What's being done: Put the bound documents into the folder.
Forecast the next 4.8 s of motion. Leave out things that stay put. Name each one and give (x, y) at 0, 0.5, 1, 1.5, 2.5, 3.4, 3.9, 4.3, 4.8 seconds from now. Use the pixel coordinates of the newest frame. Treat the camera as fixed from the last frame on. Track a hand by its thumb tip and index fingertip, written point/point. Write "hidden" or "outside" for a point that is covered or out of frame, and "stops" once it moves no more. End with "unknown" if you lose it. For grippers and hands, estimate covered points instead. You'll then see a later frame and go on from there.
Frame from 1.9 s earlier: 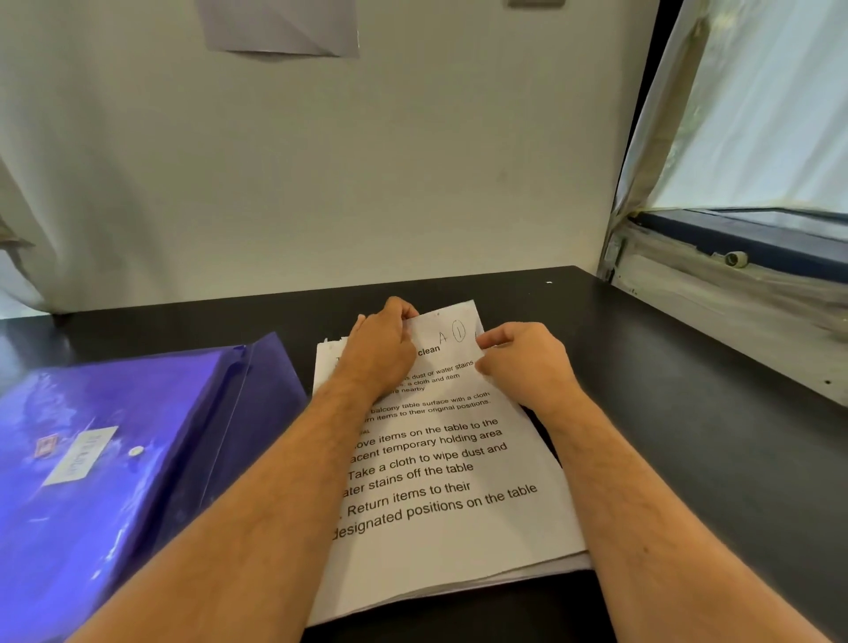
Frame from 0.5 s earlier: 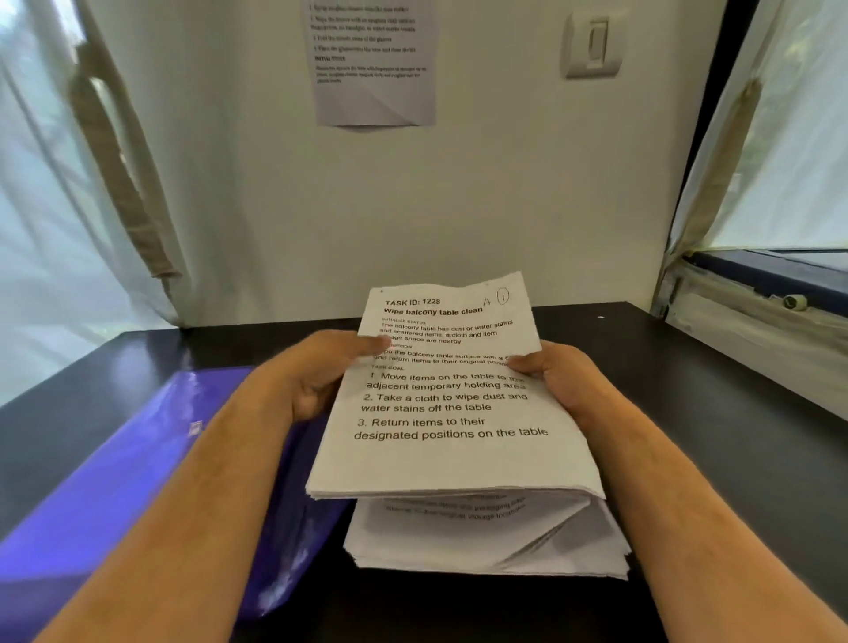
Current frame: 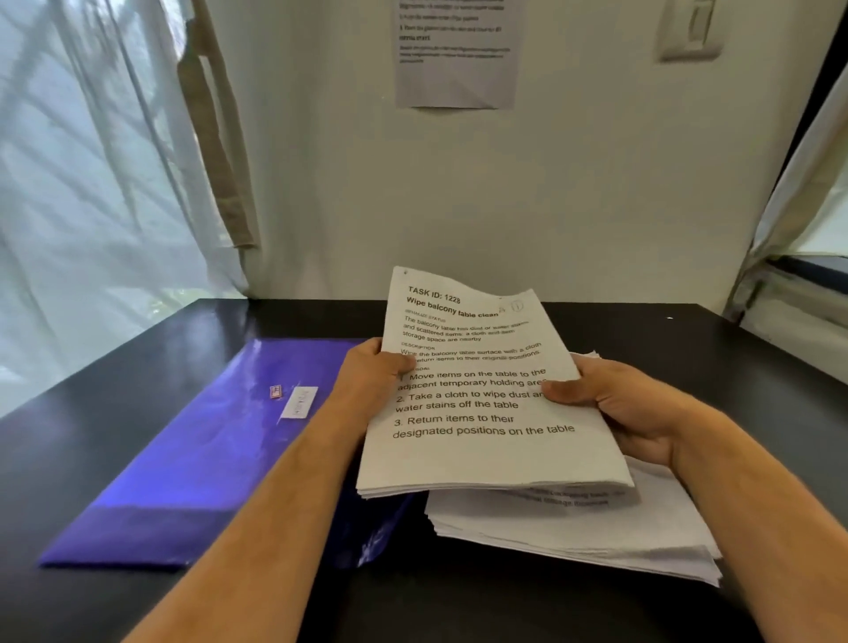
purple plastic snap folder: (232, 444) (232, 444) (234, 441) (230, 439) (219, 445) (247, 447) (254, 439) stops
stapled document titled Wipe balcony table clean: (477, 387) (461, 401) (478, 408) (477, 422) (445, 408) (412, 406) (403, 419) (387, 421) hidden
left hand: (410, 363)/(412, 352) (364, 333)/(390, 354) (378, 407)/(361, 375) (345, 371)/(353, 355) (354, 383)/(372, 357) (381, 364)/(369, 339) (390, 367)/(375, 343) (386, 367)/(377, 364) (386, 367)/(373, 374)
right hand: (542, 394)/(520, 366) (526, 405)/(510, 377) (539, 420)/(522, 389) (532, 426)/(514, 405) (494, 393)/(477, 375) (417, 397)/(412, 379) (410, 422)/(387, 393) (391, 423)/(370, 413) (385, 425)/(360, 428)

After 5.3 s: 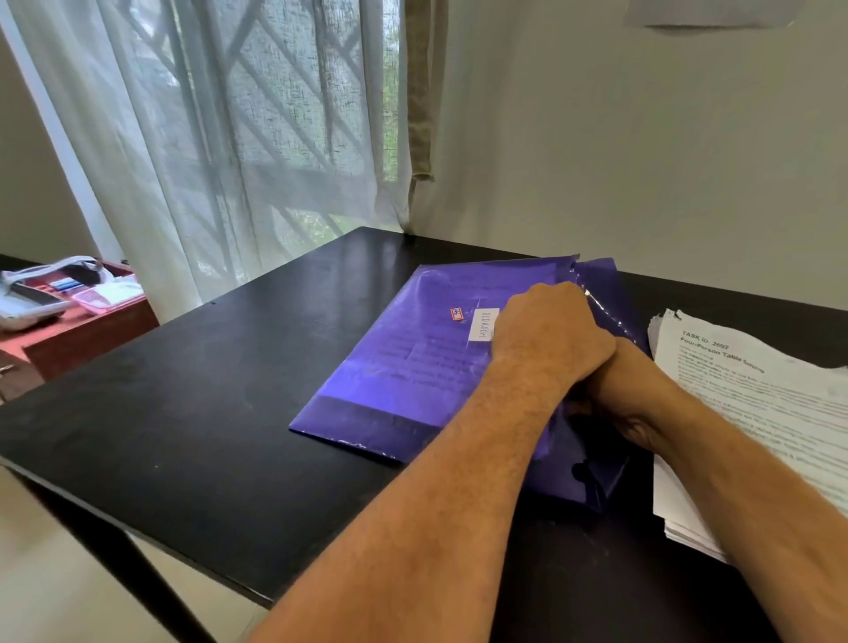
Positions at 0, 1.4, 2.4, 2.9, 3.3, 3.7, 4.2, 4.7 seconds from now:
purple plastic snap folder: (444, 365) (449, 358) (449, 358) (449, 358) (449, 358) (449, 358) (444, 353) (425, 355)
stapled document titled Four-Person Table Setting: (762, 418) (803, 474) (801, 466) (838, 431) (843, 392) (796, 363) (769, 353) (749, 402)
left hand: (591, 321)/(576, 317) (684, 354)/(652, 364) (664, 360)/(663, 346) (719, 317)/(682, 316) (706, 330)/(716, 321) (690, 322)/(693, 305) (598, 379)/(554, 339) (550, 323)/(546, 309)
right hand: (560, 369)/(541, 369) outside outside outside outside outside/(839, 345) (835, 367)/(837, 346) (810, 401)/(818, 385)

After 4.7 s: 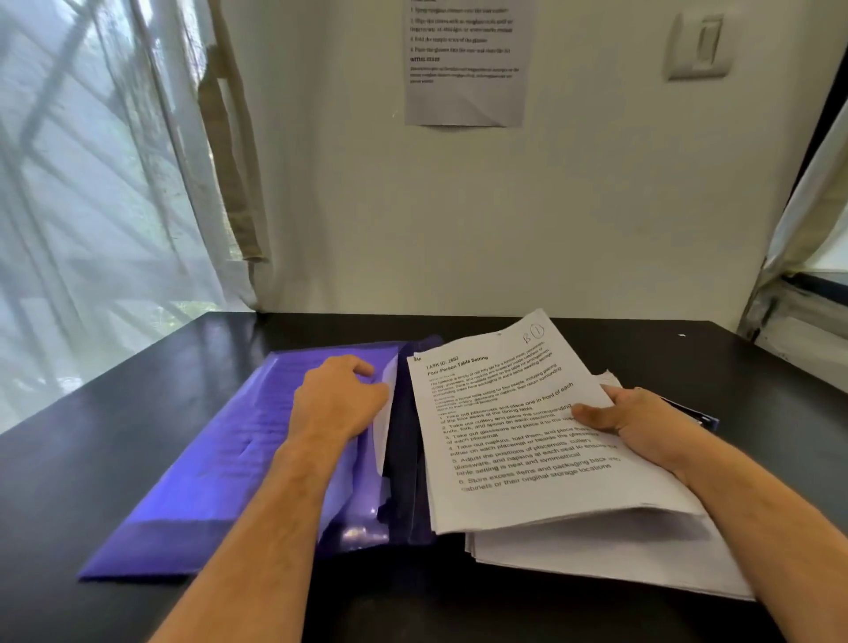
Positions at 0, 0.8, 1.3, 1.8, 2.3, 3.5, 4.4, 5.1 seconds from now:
purple plastic snap folder: (252, 451) (253, 451) (247, 450) (226, 468) (231, 467) (254, 463) (266, 472) (276, 471)
stapled document titled Four-Person Table Setting: (523, 427) (532, 453) (497, 433) (468, 412) (467, 410) (436, 428) hidden hidden
left hand: (377, 387)/(375, 373) (370, 392)/(382, 369) (372, 379)/(384, 360) (377, 376)/(395, 372) (370, 371)/(392, 374) (386, 364)/(389, 360) (402, 356)/(398, 368) (406, 361)/(402, 363)
right hand: (575, 410)/(575, 397) (582, 422)/(566, 398) (534, 418)/(522, 400) (513, 396)/(503, 368) (513, 386)/(505, 365) (462, 377)/(446, 381) (394, 451)/(382, 438) (398, 442)/(385, 431)

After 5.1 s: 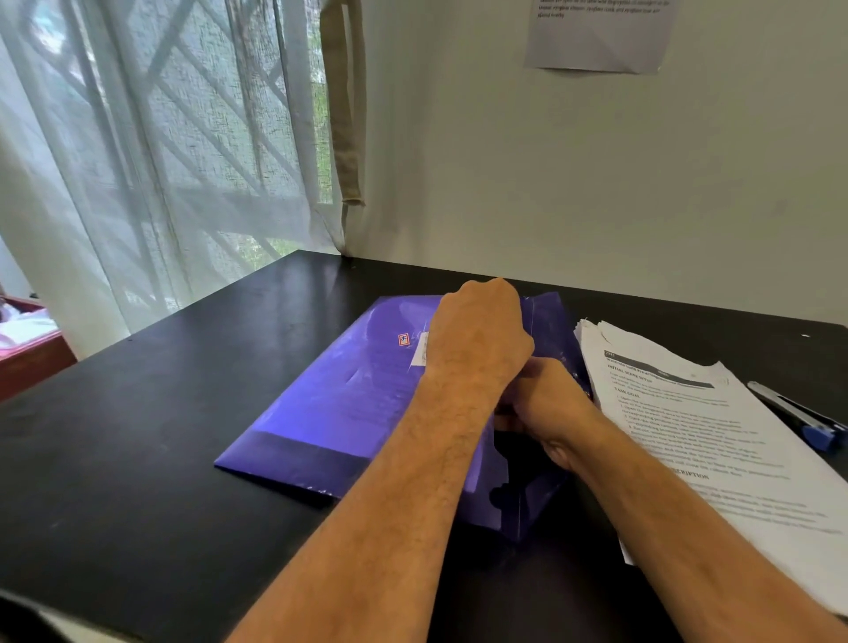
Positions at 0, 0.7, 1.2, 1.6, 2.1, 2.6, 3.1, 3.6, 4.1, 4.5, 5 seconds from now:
purple plastic snap folder: (384, 398) (390, 399) (397, 398) (397, 398) (397, 398) (397, 398) (397, 398) (377, 393) (368, 396) (366, 390) (435, 411)
stapled document with black header bar: (709, 451) (709, 451) (709, 451) (717, 465) (711, 458) (729, 436) (671, 381) (626, 364) (624, 407) (637, 409) (647, 413)
left hand: (513, 314)/(508, 316) (521, 353)/(526, 347) (612, 390)/(604, 421) (637, 398)/(619, 393) (603, 415)/(589, 389) (608, 394)/(611, 396) (570, 352)/(586, 344) (521, 368)/(482, 348) (498, 364)/(481, 359) (469, 319)/(467, 306) (545, 337)/(550, 311)
right hand: (491, 394)/(478, 381) (570, 365)/(549, 345) (737, 408)/(733, 386) (730, 421)/(741, 414) (736, 393)/(751, 398) (769, 413)/(751, 391) (719, 365)/(699, 355) (681, 386)/(676, 367) (675, 420)/(655, 398) (686, 407)/(667, 384) (687, 409)/(663, 387)

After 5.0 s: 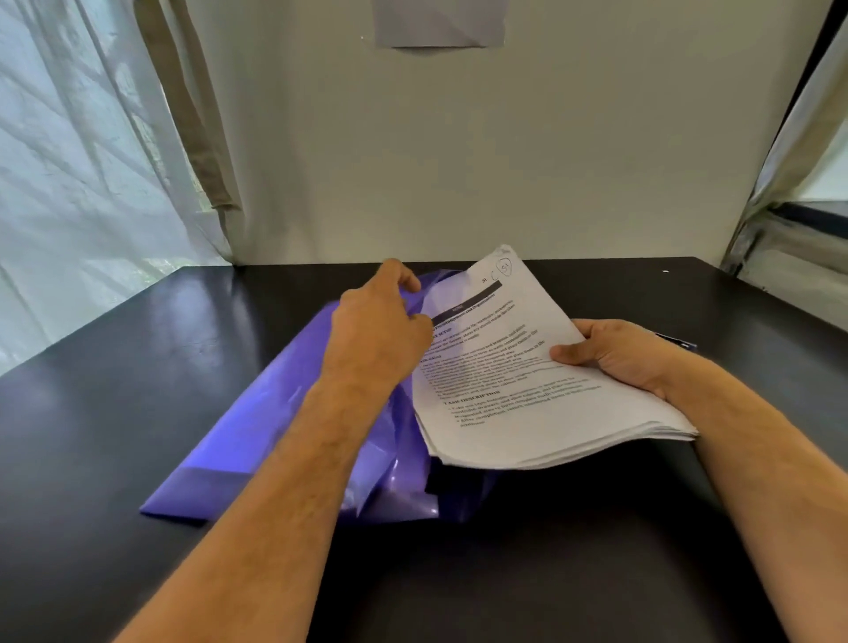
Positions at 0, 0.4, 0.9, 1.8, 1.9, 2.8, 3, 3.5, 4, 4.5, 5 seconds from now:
purple plastic snap folder: (298, 411) (321, 411) (313, 401) (344, 396) (345, 395) (386, 393) (384, 395) (389, 394) (397, 394) (404, 396) (412, 394)
stapled document with black header bar: (510, 369) (526, 370) (520, 340) (528, 333) (522, 339) (499, 384) (392, 383) (390, 383) (392, 378) hidden hidden
left hand: (416, 314)/(416, 289) (453, 379)/(459, 339) (417, 328)/(437, 303) (450, 330)/(465, 320) (452, 325)/(465, 317) (488, 329)/(499, 312) (498, 335)/(506, 321) (497, 348)/(510, 336) (494, 348)/(509, 335) (504, 351)/(514, 347) (468, 376)/(461, 351)
right hand: (555, 356)/(536, 341) (566, 351)/(550, 335) (568, 333)/(557, 312) (574, 331)/(565, 318) (561, 334)/(551, 320) (498, 355)/(473, 344) (496, 355)/(468, 364) (496, 360)/(471, 362) (501, 364)/(473, 361) (522, 351)/(496, 345) (559, 364)/(566, 356)

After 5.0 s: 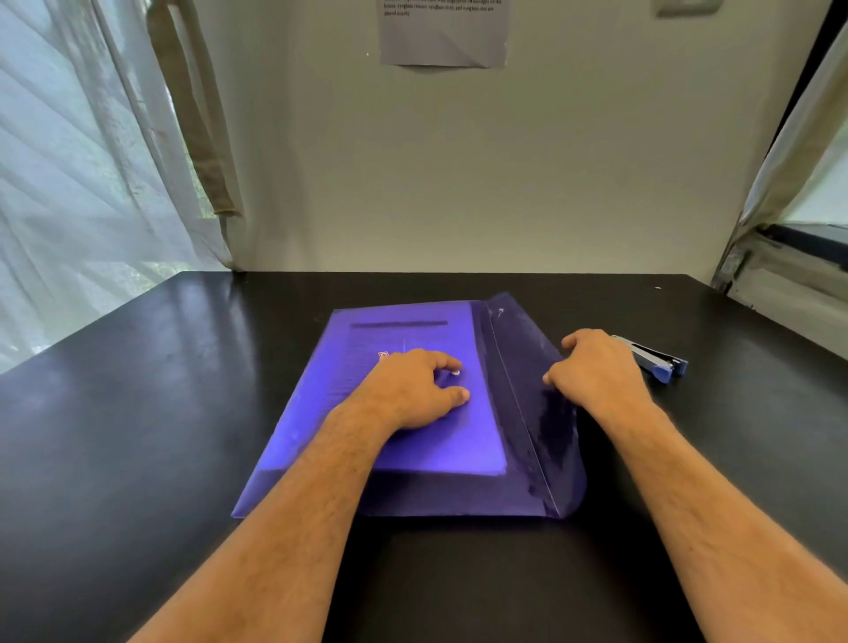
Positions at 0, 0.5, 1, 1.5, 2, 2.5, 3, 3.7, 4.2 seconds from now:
purple plastic snap folder: (411, 404) (414, 406) (412, 405) (423, 407) (418, 408) (424, 409) (438, 411) (445, 403) (443, 405)
left hand: (465, 387)/(458, 363) (466, 390)/(459, 369) (467, 391)/(459, 370) (446, 389)/(447, 363) (448, 390)/(448, 364) (436, 385)/(445, 363) (446, 377)/(407, 361) (459, 382)/(437, 346) (459, 381)/(437, 346)
right hand: (554, 378)/(561, 370) (568, 385)/(577, 387) (534, 344)/(531, 336) (492, 363)/(468, 371) (482, 378)/(460, 375) (478, 384)/(465, 389) (491, 332)/(498, 342) (496, 399)/(486, 363) (470, 366)/(471, 336)

